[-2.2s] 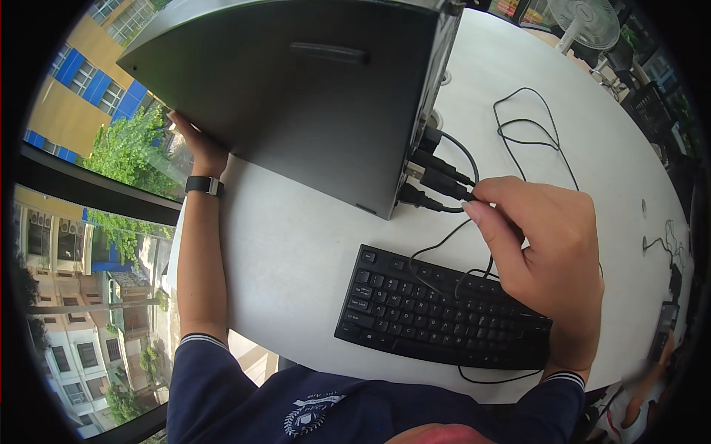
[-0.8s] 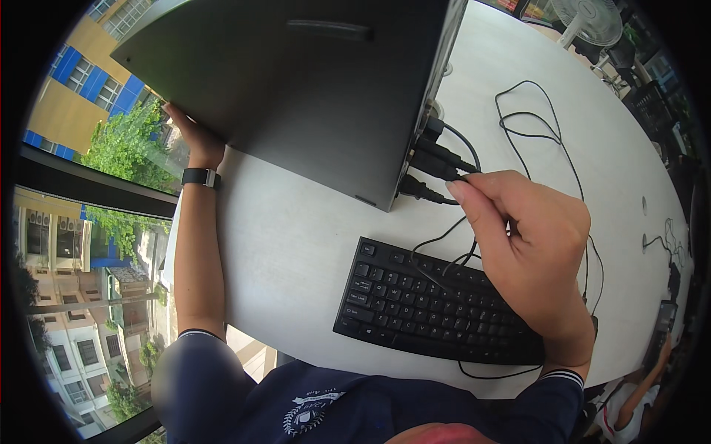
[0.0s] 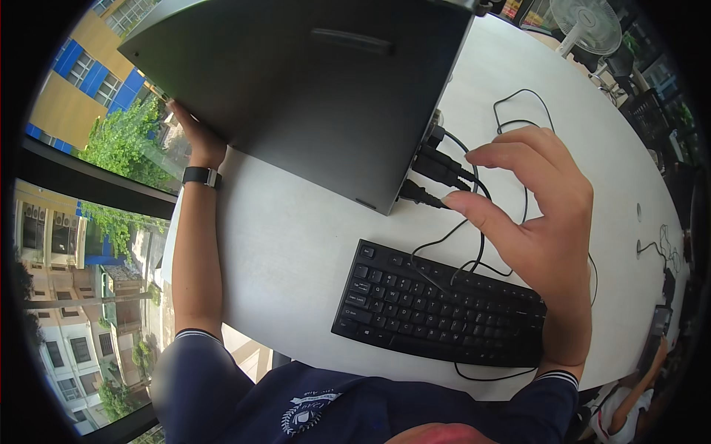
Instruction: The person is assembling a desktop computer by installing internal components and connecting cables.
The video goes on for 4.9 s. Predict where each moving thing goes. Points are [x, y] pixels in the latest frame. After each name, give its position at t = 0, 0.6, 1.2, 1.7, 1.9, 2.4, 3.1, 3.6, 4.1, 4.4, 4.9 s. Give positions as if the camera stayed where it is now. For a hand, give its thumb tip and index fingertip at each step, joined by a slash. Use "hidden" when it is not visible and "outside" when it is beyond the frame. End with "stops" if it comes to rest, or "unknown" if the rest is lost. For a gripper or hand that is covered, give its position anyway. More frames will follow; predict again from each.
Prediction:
black desktop computer tower: [311, 91] hidden hidden [314, 91] [314, 92] [316, 93] [318, 96] [311, 96] [296, 76] [287, 57] [278, 61]
black USB cable plug: [435, 171] [437, 167] [437, 170] [437, 169] [438, 169] [438, 169] [440, 164] [432, 165] [450, 117] [445, 53] [434, 38]
right hand: [468, 190]/[491, 172] [459, 184]/[470, 168] [466, 194]/[473, 174] [460, 191]/[474, 176] [459, 191]/[474, 176] [465, 195]/[470, 167] [439, 181]/[446, 160] [430, 189]/[433, 160] [443, 139]/[449, 115] [440, 66]/[440, 51] [435, 58]/[437, 42]

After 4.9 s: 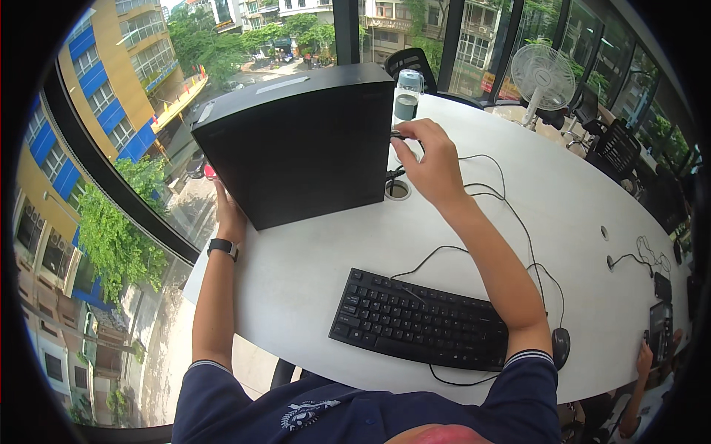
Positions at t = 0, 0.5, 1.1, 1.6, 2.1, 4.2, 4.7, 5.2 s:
black desktop computer tower: [302, 148] [296, 167] [287, 201] [280, 190] [276, 195] [301, 191] stops
left hand: [218, 180]/[238, 174] [223, 228]/[237, 217] [296, 313]/[263, 271] [317, 294]/[270, 273] [283, 293]/[244, 272] unknown
right hand: [395, 148]/[396, 137] [326, 238]/[356, 192] [355, 251]/[352, 213] [478, 365]/[499, 314] [476, 370]/[496, 332] [522, 390]/[521, 395] [524, 361]/[519, 371] [524, 358]/[523, 359]

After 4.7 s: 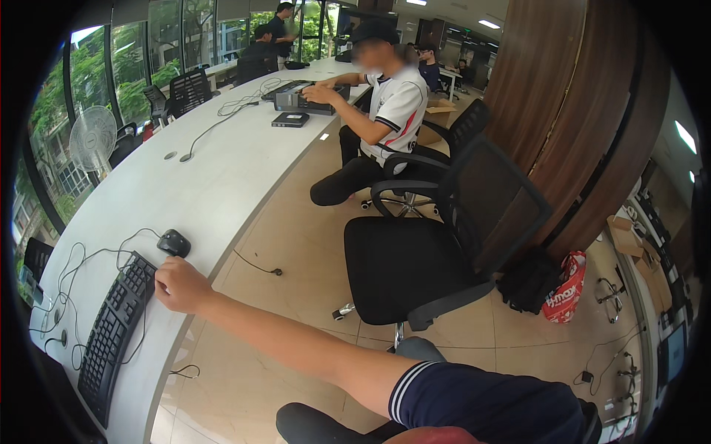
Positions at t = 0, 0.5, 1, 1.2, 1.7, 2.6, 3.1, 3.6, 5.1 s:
right hand: [160, 284]/[169, 290] [162, 283]/[168, 283] [165, 280]/[169, 282] [164, 280]/[168, 282] [166, 280]/[172, 283] [166, 278]/[171, 280] [167, 278]/[172, 280] [166, 279]/[172, 282] [518, 405]/[520, 393]

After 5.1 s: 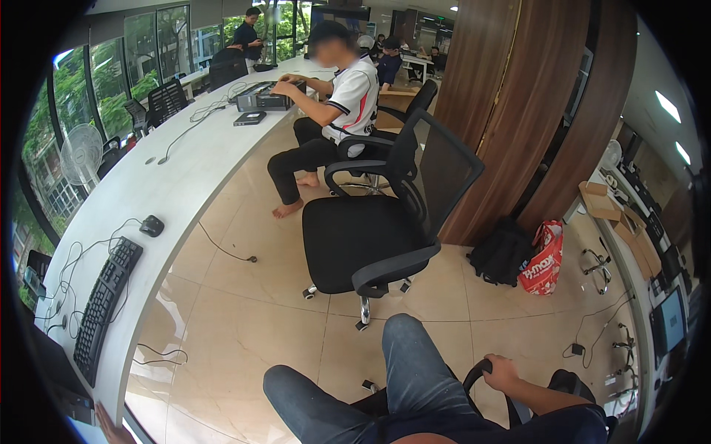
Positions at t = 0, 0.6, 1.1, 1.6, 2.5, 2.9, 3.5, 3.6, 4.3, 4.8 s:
right hand: [485, 374]/[487, 361] [494, 378]/[499, 365] [493, 376]/[498, 363] [492, 376]/[497, 362] [475, 366]/[478, 351] [507, 376]/[506, 377] [515, 376]/[514, 385] [515, 377]/[513, 387] [513, 388]/[511, 401] [511, 390]/[509, 401]

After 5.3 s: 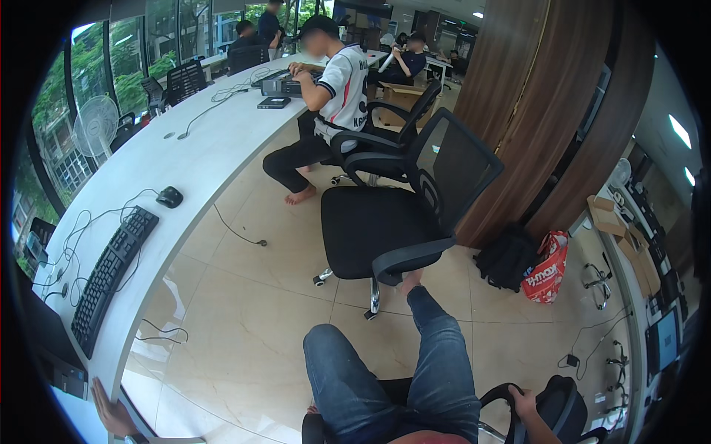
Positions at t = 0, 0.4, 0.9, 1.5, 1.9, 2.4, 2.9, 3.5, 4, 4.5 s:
left hand: [106, 396]/[93, 378] [108, 400]/[93, 381] [103, 395]/[98, 377] [108, 398]/[98, 378] [103, 400]/[92, 380] [106, 400]/[96, 378] [111, 398]/[98, 375] [122, 383]/[97, 372] [114, 395]/[95, 370] [161, 419]/[136, 406]
right hand: [511, 388]/[511, 400] [512, 390]/[513, 396] [511, 389]/[509, 395] [514, 386]/[505, 398] [520, 385]/[509, 399] [495, 387]/[507, 378] [494, 377]/[504, 366] [460, 371]/[465, 358] [411, 368]/[415, 359] [365, 357]/[371, 345]

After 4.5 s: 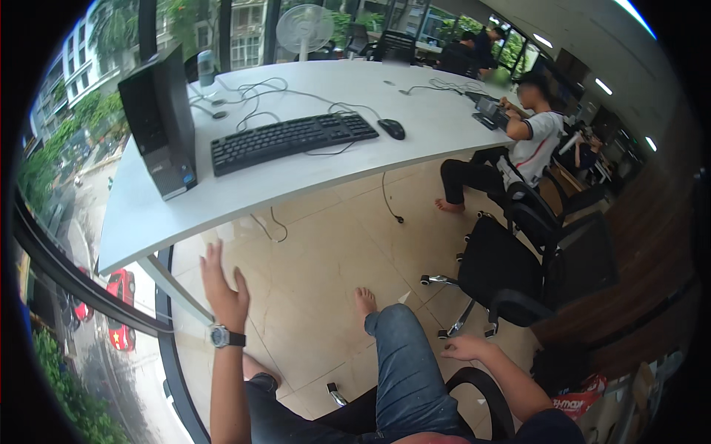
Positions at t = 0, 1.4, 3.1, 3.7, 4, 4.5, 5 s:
left hand: [236, 274]/[227, 244] [298, 270]/[299, 271] [300, 279]/[296, 277] [363, 273]/[361, 261] [394, 278]/[389, 265] [401, 281]/[390, 269] [402, 277]/[389, 270]
right hand: [442, 355]/[448, 350] [264, 130]/[269, 139] [478, 390]/[485, 400] [484, 409]/[485, 419] [485, 428]/[486, 437] [484, 434]/[487, 441] [487, 428]/[482, 436]

